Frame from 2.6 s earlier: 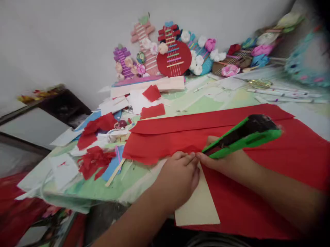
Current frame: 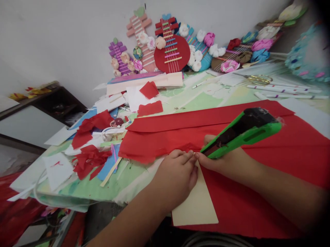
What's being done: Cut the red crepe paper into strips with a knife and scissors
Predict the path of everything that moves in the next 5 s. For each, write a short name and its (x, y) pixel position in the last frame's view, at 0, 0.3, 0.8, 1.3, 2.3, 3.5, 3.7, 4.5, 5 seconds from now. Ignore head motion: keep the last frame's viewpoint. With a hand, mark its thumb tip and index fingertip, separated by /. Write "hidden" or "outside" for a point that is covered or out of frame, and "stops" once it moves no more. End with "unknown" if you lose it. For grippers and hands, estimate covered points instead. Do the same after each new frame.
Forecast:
green and black utility knife: (241, 133) (240, 134) (246, 132) (251, 137) (252, 140) (260, 141) (253, 136) stops

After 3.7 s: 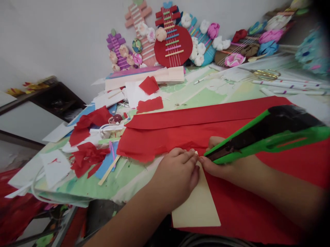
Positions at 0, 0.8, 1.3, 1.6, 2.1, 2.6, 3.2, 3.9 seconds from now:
green and black utility knife: (262, 134) (265, 136) (263, 137) (259, 133) (251, 129) (265, 127) (252, 132) (247, 130)

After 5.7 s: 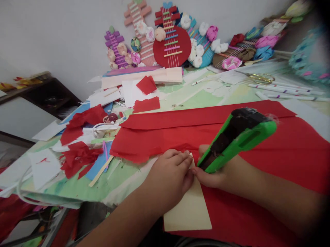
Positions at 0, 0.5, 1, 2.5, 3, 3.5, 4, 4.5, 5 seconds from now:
green and black utility knife: (235, 139) (231, 136) (234, 143) (252, 130) (248, 136) (260, 148) (258, 154) (259, 149) (250, 149)
right hand: (194, 171)/(204, 175) (195, 170)/(210, 175) (197, 174)/(206, 178) (198, 162)/(218, 166) (198, 162)/(213, 165) (202, 171)/(220, 174) (200, 174)/(216, 177) (202, 173)/(219, 177) (199, 173)/(217, 180)

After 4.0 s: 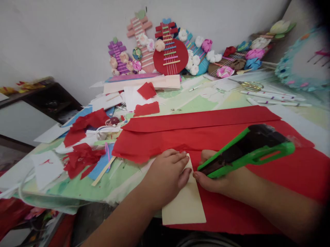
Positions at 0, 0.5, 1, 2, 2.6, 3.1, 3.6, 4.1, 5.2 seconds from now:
green and black utility knife: (244, 151) (244, 147) (238, 148) (236, 143) (239, 150) (233, 141) (236, 146) (237, 140) (235, 140)
right hand: (196, 171)/(209, 173) (197, 170)/(212, 173) (195, 171)/(210, 176) (195, 173)/(209, 177) (193, 174)/(205, 178) (195, 174)/(209, 178) (195, 175)/(204, 181) (195, 172)/(210, 175) (195, 172)/(211, 176)

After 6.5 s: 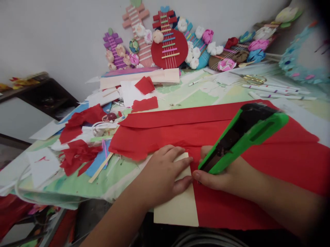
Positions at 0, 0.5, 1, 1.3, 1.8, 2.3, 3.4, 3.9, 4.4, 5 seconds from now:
green and black utility knife: (240, 137) (235, 138) (236, 140) (239, 144) (236, 136) (238, 137) (244, 133) (244, 143) (249, 147) (253, 142)
right hand: (195, 171)/(210, 172) (195, 174)/(207, 176) (195, 174)/(207, 178) (194, 173)/(206, 177) (195, 174)/(210, 175) (195, 174)/(207, 175) (195, 171)/(214, 172) (194, 180)/(213, 182) (194, 178)/(207, 181) (195, 174)/(211, 176)

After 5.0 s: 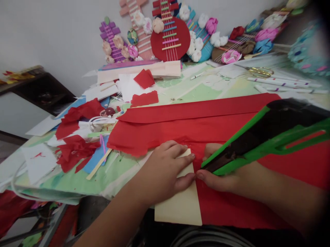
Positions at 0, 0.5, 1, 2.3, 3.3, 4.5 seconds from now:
green and black utility knife: (266, 137) (274, 148) (264, 141) (269, 136) (255, 139) (260, 141)
left hand: (195, 173)/(196, 158) (196, 174)/(196, 157) (195, 175)/(196, 157) (195, 174)/(196, 156) (195, 174)/(195, 165) (195, 173)/(197, 159)
right hand: (199, 171)/(217, 174) (200, 184)/(222, 189) (199, 180)/(218, 186) (202, 171)/(220, 176) (197, 179)/(208, 184) (200, 173)/(213, 176)

